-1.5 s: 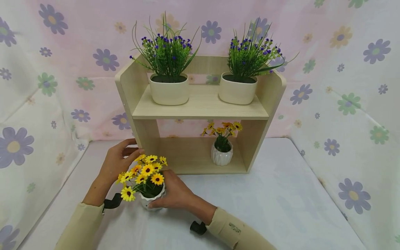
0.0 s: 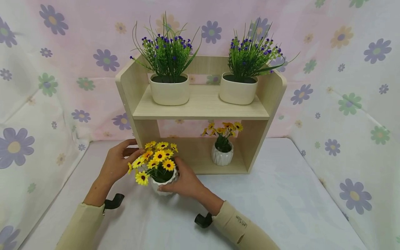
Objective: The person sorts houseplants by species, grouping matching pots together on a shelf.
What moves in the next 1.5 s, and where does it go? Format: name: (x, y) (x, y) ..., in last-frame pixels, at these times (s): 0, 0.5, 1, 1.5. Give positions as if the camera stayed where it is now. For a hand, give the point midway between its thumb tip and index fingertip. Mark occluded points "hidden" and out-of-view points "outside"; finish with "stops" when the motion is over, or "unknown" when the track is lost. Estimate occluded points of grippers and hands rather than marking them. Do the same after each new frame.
yellow daisies in white ribbed pot: (161, 171) (169, 162) (173, 156) (174, 151)
right hand: (158, 172) (167, 164) (171, 158) (171, 152)

